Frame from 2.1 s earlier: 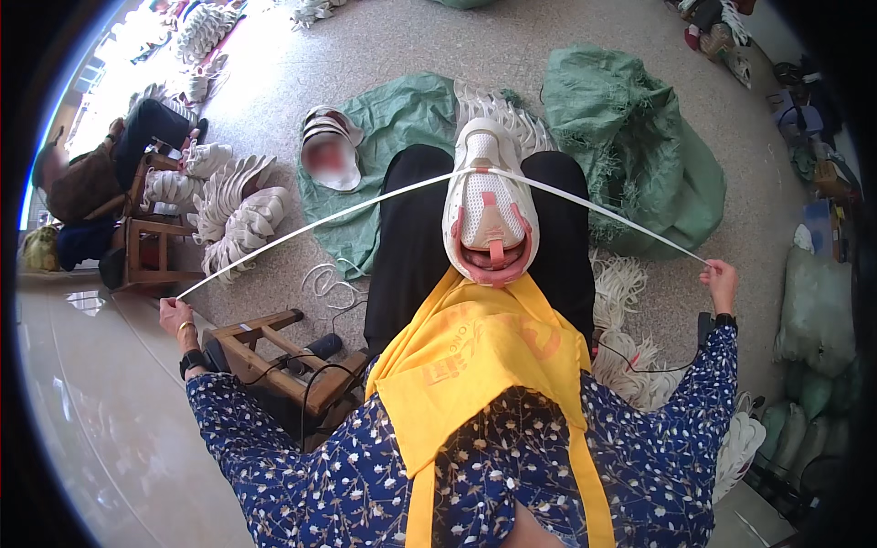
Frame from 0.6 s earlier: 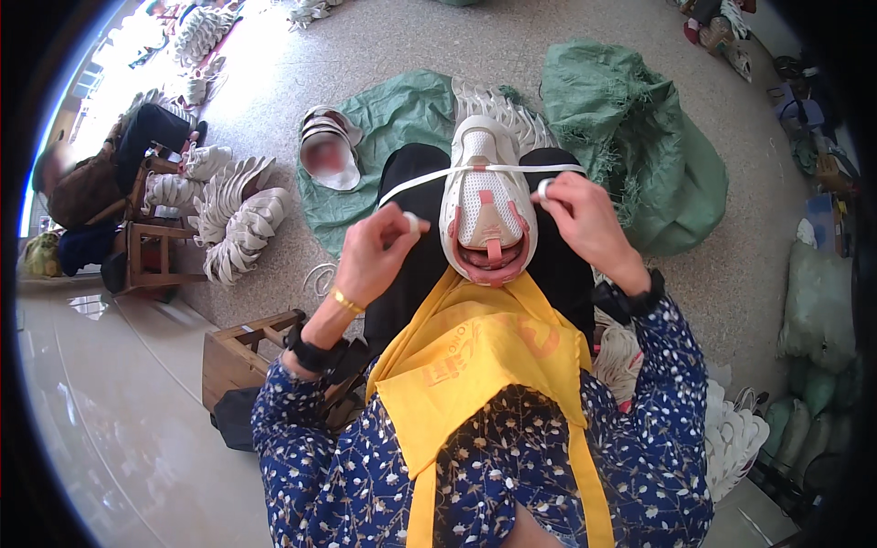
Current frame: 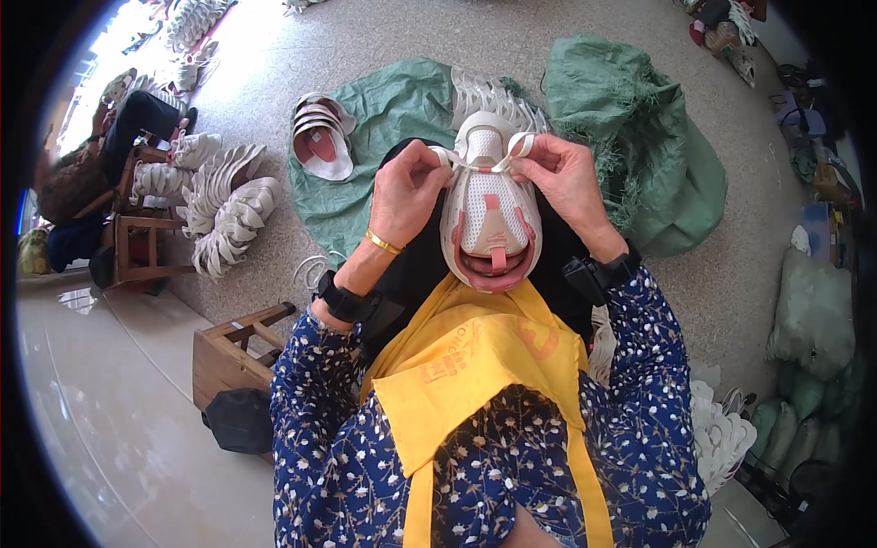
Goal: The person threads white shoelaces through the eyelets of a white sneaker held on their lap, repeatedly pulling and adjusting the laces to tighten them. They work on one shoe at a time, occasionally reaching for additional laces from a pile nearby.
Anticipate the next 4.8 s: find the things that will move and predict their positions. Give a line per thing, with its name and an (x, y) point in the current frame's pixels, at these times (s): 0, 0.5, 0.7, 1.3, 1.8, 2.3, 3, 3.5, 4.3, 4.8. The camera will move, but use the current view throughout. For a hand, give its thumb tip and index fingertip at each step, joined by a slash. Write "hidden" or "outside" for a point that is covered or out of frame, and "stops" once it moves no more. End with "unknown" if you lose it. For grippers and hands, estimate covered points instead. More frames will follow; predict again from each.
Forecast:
white flat shoelace: (484, 167) (481, 167) (477, 165) (480, 169) (479, 169) (482, 170) (485, 175) (484, 173) (500, 165) (506, 166)
left hand: (442, 171)/(437, 169) (448, 170)/(440, 167) (445, 165)/(439, 165) (454, 164)/(447, 162) (455, 165)/(453, 162) (461, 172)/(452, 170) (460, 177)/(454, 175) (461, 177)/(451, 173) (499, 192)/(493, 181) (503, 191)/(497, 182)
right hand: (513, 163)/(509, 151) (510, 161)/(508, 151) (503, 168)/(503, 159) (506, 168)/(505, 158) (502, 166)/(503, 157) (501, 187)/(513, 167) (511, 178)/(514, 178) (509, 195)/(516, 174) (521, 188)/(515, 176) (521, 189)/(516, 181)

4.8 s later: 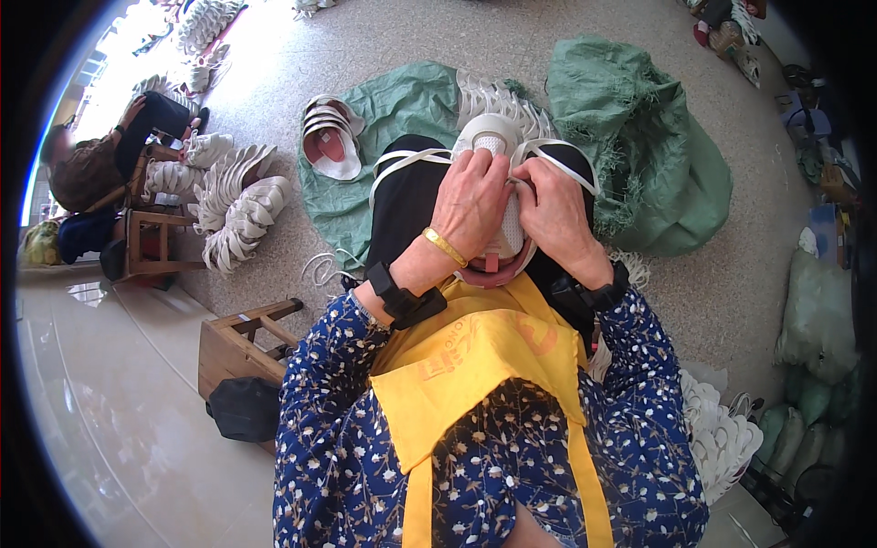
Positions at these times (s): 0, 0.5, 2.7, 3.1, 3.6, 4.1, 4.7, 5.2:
white flat shoelace: (510, 162) (511, 164) (487, 176) (484, 179) (488, 182) (502, 199) (517, 164) (553, 121)
left hand: (508, 185)/(501, 176) (508, 186)/(505, 174) (471, 182)/(466, 164) (466, 180)/(465, 165) (470, 176)/(465, 169) (469, 175)/(464, 170) (516, 145)/(514, 149) (552, 116)/(550, 128)
right hand: (525, 184)/(520, 176) (522, 182)/(521, 174) (487, 182)/(487, 174) (480, 183)/(483, 176) (494, 185)/(500, 185) (581, 275)/(593, 281) (603, 108)/(588, 87) (588, 51)/(570, 43)

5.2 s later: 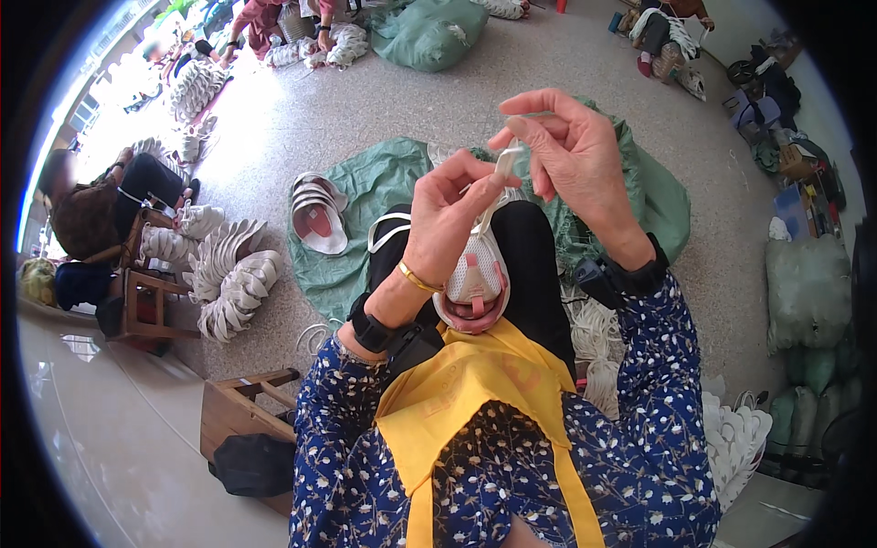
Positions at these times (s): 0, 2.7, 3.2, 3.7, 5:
white flat shoelace: (499, 178) (491, 212) (484, 233) (462, 245) (458, 241)
left hand: (499, 174)/(499, 185) (459, 214)/(453, 209) (457, 257)/(443, 247) (355, 309)/(341, 310) (443, 228)/(437, 221)

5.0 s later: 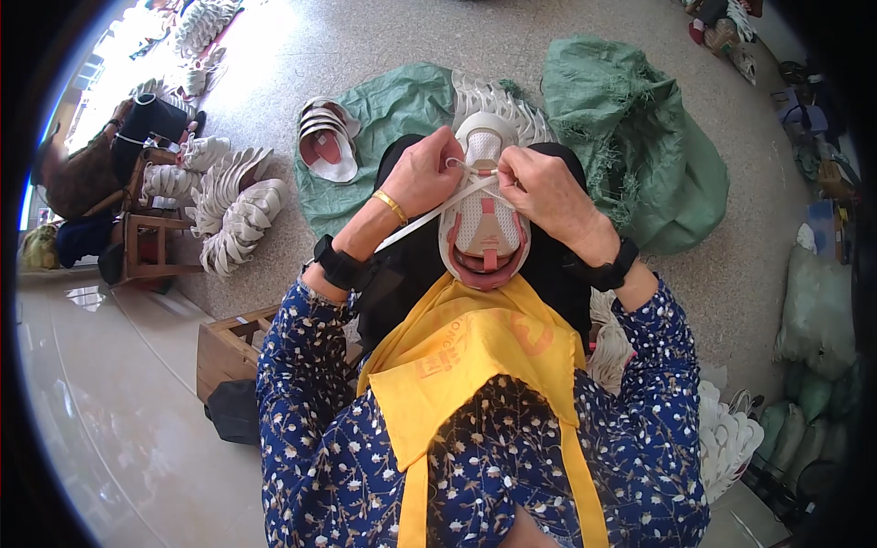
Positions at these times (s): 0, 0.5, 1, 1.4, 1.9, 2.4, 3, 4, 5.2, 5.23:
left hand: (460, 165)/(454, 156) (470, 170)/(451, 173) (471, 170)/(453, 173) (469, 164)/(459, 169) (460, 186)/(443, 176) (449, 191)/(437, 194) (418, 211)/(401, 221) (438, 153)/(417, 150) (413, 215)/(403, 211) (411, 218)/(402, 214)
right hand: (503, 174)/(511, 168) (511, 172)/(514, 162) (511, 173)/(518, 166) (519, 170)/(528, 167) (514, 196)/(524, 189) (559, 208)/(567, 207) (516, 196)/(522, 187) (497, 180)/(506, 179) (529, 203)/(529, 198) (531, 204)/(532, 201)

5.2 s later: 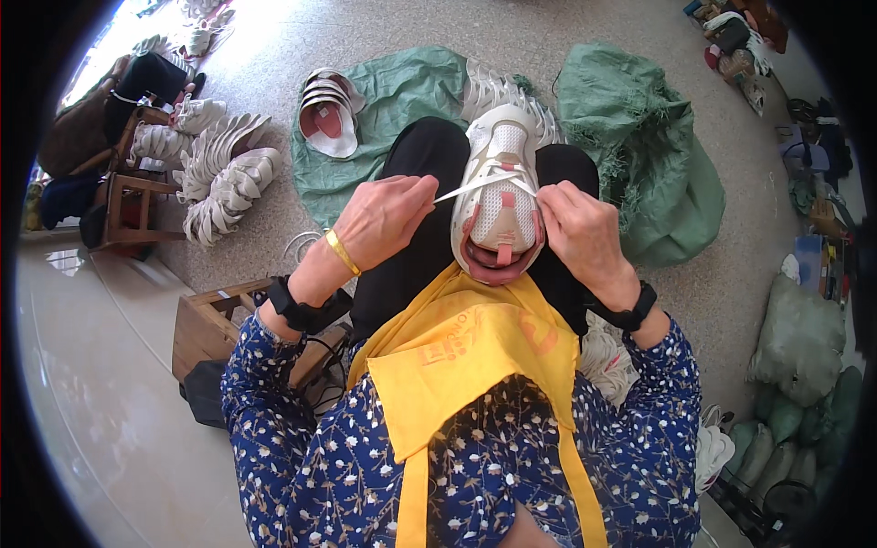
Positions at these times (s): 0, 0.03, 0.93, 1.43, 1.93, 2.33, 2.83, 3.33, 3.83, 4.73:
left hand: (430, 200)/(422, 194) (427, 202)/(420, 197) (263, 208)/(256, 208) (210, 212)/(205, 214) (189, 205)/(187, 205) (189, 167)/(187, 167) (387, 246)/(378, 245) (437, 184)/(428, 182) (447, 178)/(436, 177) (463, 162)/(448, 164)
right hand: (545, 202)/(546, 198) (547, 203)/(548, 201) (674, 269)/(674, 265) (691, 281)/(689, 277) (691, 287)/(687, 290) (660, 267)/(658, 278) (577, 250)/(566, 245) (538, 173)/(531, 151) (537, 180)/(533, 156) (529, 177)/(530, 170)

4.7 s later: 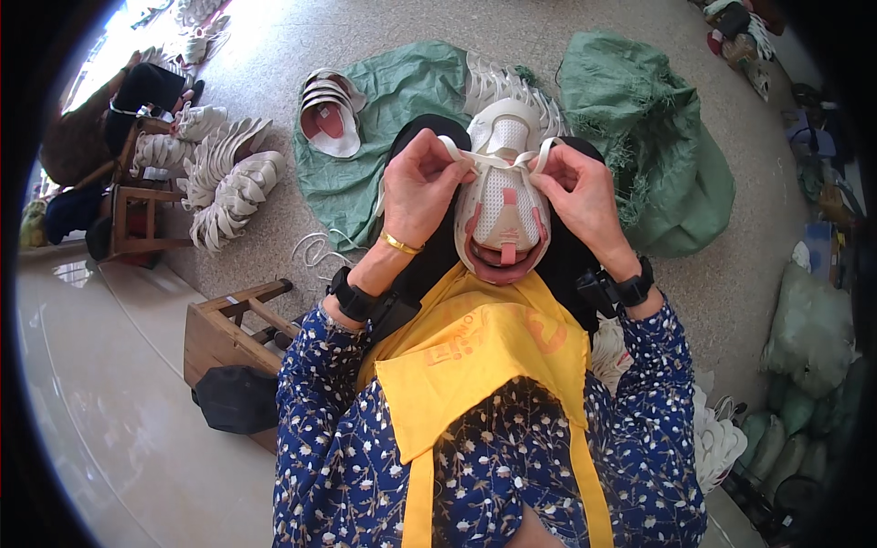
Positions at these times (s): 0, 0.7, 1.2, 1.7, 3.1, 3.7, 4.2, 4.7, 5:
left hand: (466, 161)/(452, 164) (478, 171)/(470, 167) (469, 169)/(450, 163) (485, 176)/(472, 165) (484, 184)/(478, 164) (478, 178)/(472, 163) (478, 171)/(474, 162) (480, 170)/(474, 165) (498, 179)/(494, 174)
right hand: (534, 172)/(535, 166) (534, 176)/(535, 167) (541, 184)/(555, 170) (544, 186)/(541, 174) (541, 179)/(540, 175) (501, 182)/(503, 174) (489, 170)/(495, 169) (560, 190)/(564, 200) (541, 143)/(540, 150)

